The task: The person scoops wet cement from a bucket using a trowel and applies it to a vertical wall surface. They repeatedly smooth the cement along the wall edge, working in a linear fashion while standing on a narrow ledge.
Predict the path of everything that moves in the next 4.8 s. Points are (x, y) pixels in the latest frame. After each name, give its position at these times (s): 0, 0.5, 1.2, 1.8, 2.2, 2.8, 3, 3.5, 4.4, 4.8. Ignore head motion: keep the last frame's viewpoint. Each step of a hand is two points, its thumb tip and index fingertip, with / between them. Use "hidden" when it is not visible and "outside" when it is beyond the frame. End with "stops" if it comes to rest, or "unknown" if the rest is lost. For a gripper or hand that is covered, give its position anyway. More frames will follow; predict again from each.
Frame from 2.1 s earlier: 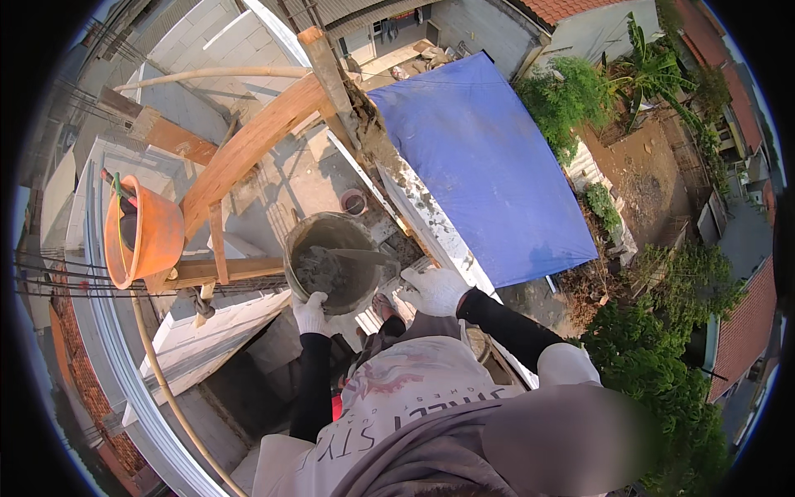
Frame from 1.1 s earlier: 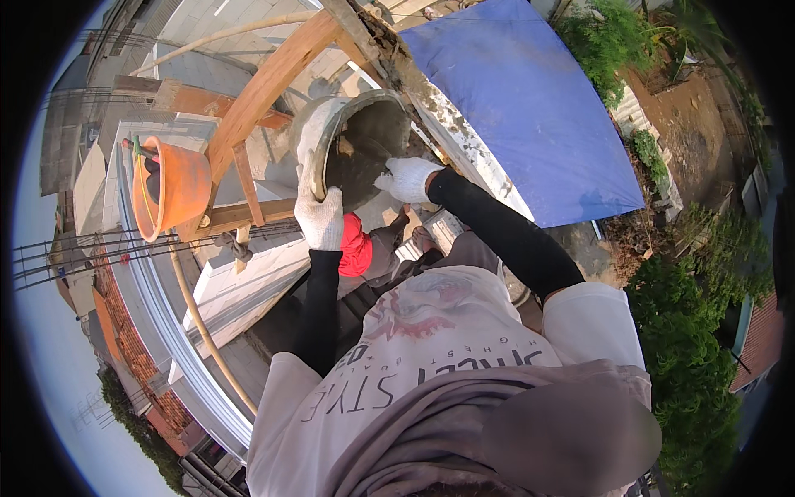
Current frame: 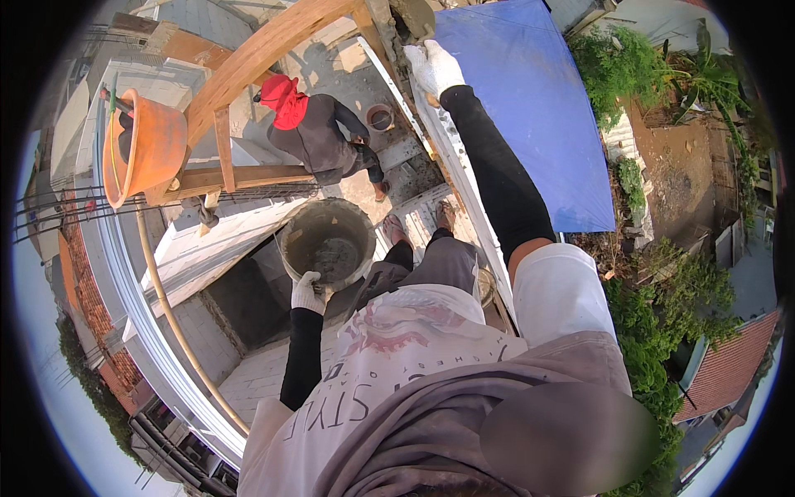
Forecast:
cement trowel with wooden handle: (419, 27) (525, 200) (432, 359) (440, 332) (440, 339) (449, 332) (457, 326) (429, 344) (441, 352) (497, 375)
grey cement bucket: (327, 245) (345, 194) (602, 297) hidden hidden hidden hidden hidden hidden hidden
grey cement bucket: hidden hidden (430, 295) (430, 295) (430, 295) (430, 295) (430, 295) (430, 295) (429, 315) (453, 350)
left hand: (316, 277)/(308, 267) (321, 224)/(318, 211) (580, 291)/(572, 244) (324, 191)/(318, 177) (345, 227)/(344, 215) (347, 220)/(340, 204) (358, 228)/(354, 214) (365, 222)/(360, 205) (352, 184)/(349, 167) (326, 220)/(322, 201)
right hand: (410, 52)/(422, 54) (498, 223)/(497, 225) (418, 351)/(412, 354) (417, 332)/(412, 339) (413, 342)/(412, 348) (434, 331)/(434, 340) (439, 329)/(434, 335) (421, 330)/(414, 331) (438, 342)/(430, 338) (479, 371)/(477, 364)

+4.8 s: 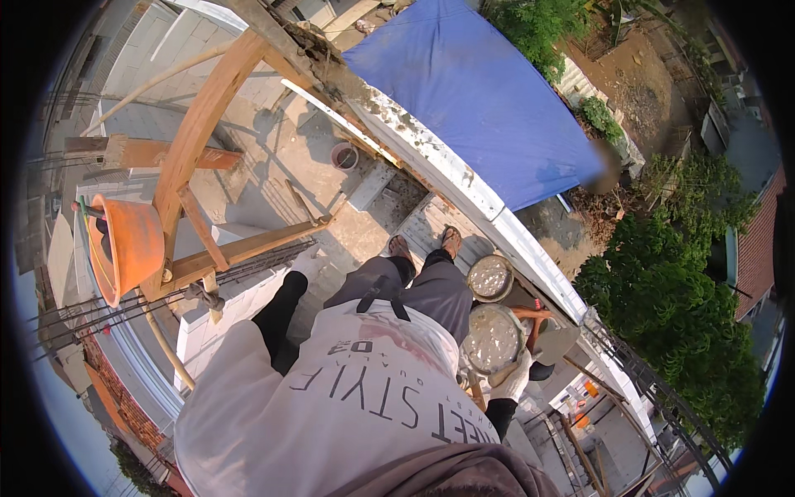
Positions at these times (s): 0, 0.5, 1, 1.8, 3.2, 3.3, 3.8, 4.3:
cement trowel with wooden handle: (547, 350) (603, 244) (536, 133) (521, 176) (467, 181) (443, 143) (342, 64) (513, 168)
grey cement bucket: (491, 340) (520, 262) (466, 176) (468, 173) (464, 172) (467, 178) (463, 182) (462, 182)
left hand: (325, 258)/(315, 242) (365, 246)/(356, 234) (469, 206)/(437, 181) (443, 195)/(433, 187) (437, 201)/(432, 189) (436, 203)/(432, 192) (434, 210)/(428, 202) (429, 211)/(426, 204)
right hand: (526, 353)/(521, 347) (595, 257)/(583, 259) (524, 132)/(520, 145) (537, 217)/(549, 203) (482, 203)/(494, 201) (462, 179)/(477, 181) (334, 87)/(346, 74) (531, 205)/(541, 192)

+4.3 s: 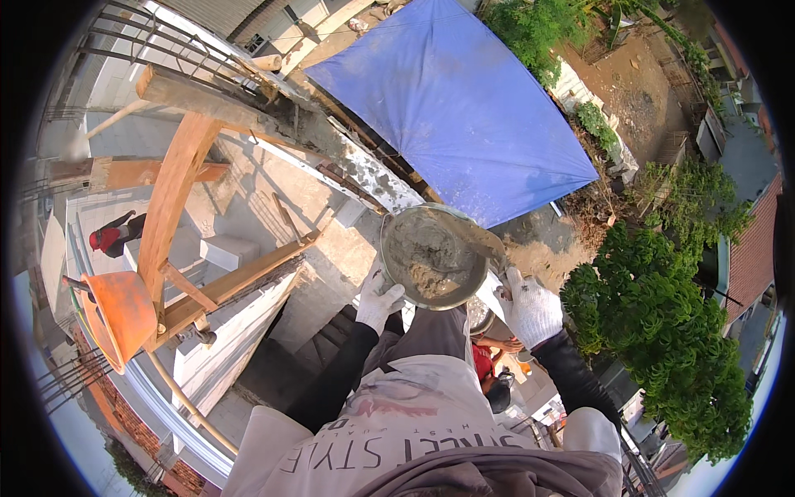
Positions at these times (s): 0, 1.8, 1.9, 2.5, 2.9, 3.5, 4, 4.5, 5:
cement trowel with wooden handle: (487, 251) (305, 106) (305, 103) (499, 201) (525, 223) (477, 201) (438, 193) (440, 192) (440, 207)
grey cement bucket: (434, 256) (437, 263) (439, 261) (434, 258) (418, 272) (308, 350) (357, 351) (411, 336) (383, 349)
left hand: (399, 287)/(397, 274) (409, 284)/(397, 261) (410, 284)/(397, 261) (393, 269)/(376, 234) (456, 266)/(446, 270) (335, 340)/(349, 341) (372, 350)/(382, 353) (427, 341)/(433, 346) (351, 334)/(347, 333)
right hand: (502, 294)/(514, 279) (307, 144)/(319, 128) (301, 136)/(314, 118) (482, 258)/(500, 241) (507, 274)/(520, 261) (486, 244)/(489, 234) (457, 221)/(465, 222) (457, 222)/(464, 220) (448, 237)/(451, 236)

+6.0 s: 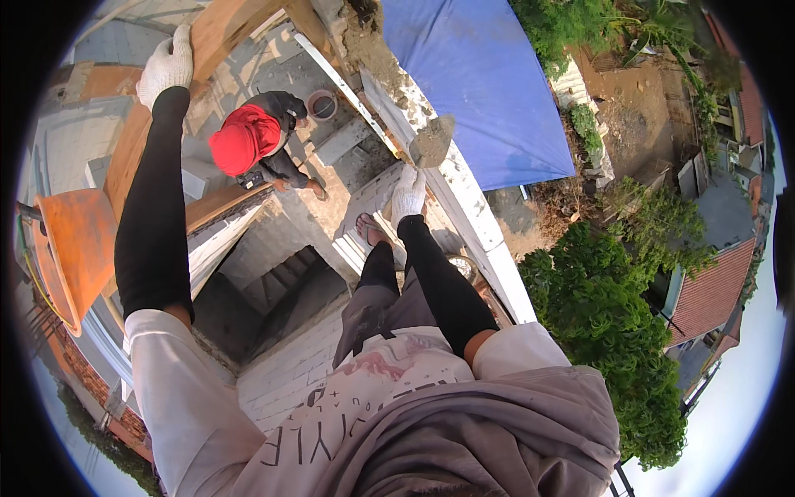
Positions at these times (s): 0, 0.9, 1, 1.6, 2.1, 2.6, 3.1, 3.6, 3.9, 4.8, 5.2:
cement trowel with wooden handle: (429, 149) (394, 117) (380, 91) (333, 82) (412, 36) (368, 123) (356, 87) (400, 45) (412, 83) outside outside
left hand: (186, 27)/(172, 39) (188, 34)/(177, 49) (190, 28)/(179, 43) (187, 31)/(175, 51) (187, 32)/(176, 51) (192, 32)/(181, 48) (194, 33)/(185, 52) (198, 30)/(188, 50) (192, 35)/(182, 52) (177, 44)/(168, 69) (181, 41)/(172, 63)
right hand: (407, 169)/(404, 169) (373, 129)/(372, 134) (357, 113)/(359, 118) (304, 85)/(306, 93) (361, 84)/(372, 76) (362, 144)/(362, 148) (367, 77)/(362, 88) (392, 95)/(408, 81) (399, 121)/(412, 115) (390, 16)/(406, 12) outside

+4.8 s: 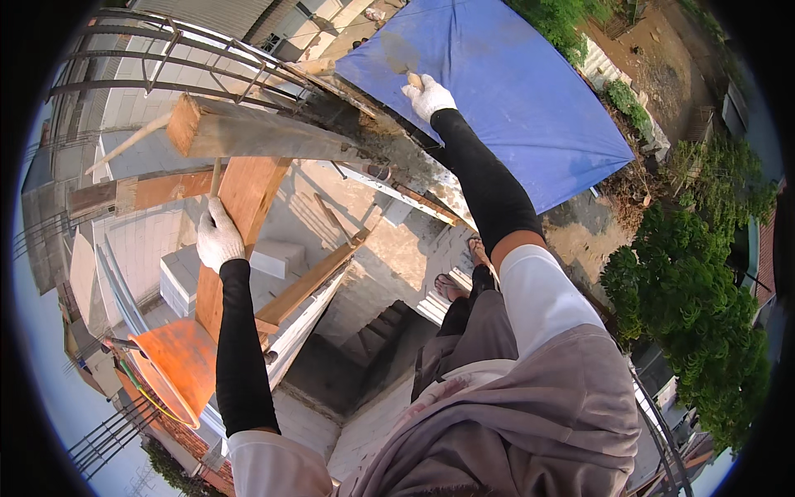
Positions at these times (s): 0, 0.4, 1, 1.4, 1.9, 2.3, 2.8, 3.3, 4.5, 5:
cement trowel with wooden handle: (400, 60) outside (321, 13) outside (375, 60) outside (276, 37) (295, 52) (399, 111) hidden
left hand: (216, 199)/(218, 214) (218, 196)/(219, 209) (218, 197)/(218, 209) (219, 196)/(221, 207) (228, 191)/(232, 206) (228, 186)/(231, 201) (211, 208)/(215, 221) (217, 201)/(218, 213) (189, 224)/(189, 221) (165, 239)/(162, 233)
right hand: (399, 99)/(412, 86) (382, 39)/(390, 32) (327, 50)/(339, 48) (309, 27)/(324, 21) (339, 32)/(351, 28) (343, 21)/(354, 18) (317, 60)/(330, 52) (333, 63)/(345, 58) (411, 121)/(427, 117) (405, 123)/(416, 121)

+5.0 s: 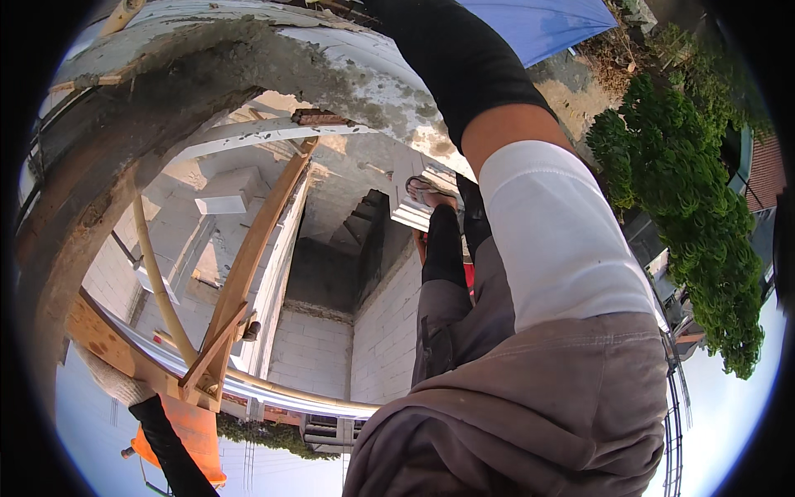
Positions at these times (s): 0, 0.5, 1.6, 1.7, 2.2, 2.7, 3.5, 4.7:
cement trowel with wooden handle: hidden hidden outside outside (417, 136) (231, 78) (316, 97) (254, 98)
left hand: (88, 349)/(85, 335) (95, 372)/(89, 358) (102, 339)/(97, 326) (100, 330)/(90, 315) (84, 307)/(93, 289) (83, 303)/(92, 285) (83, 306)/(93, 289) (86, 311)/(96, 296)
right hand: (305, 5)/outside (313, 4)/outside (311, 1)/outside (312, 6)/outside (455, 212)/(463, 193) (280, 144)/(282, 89) (340, 133)/(331, 74) (281, 175)/(284, 106)

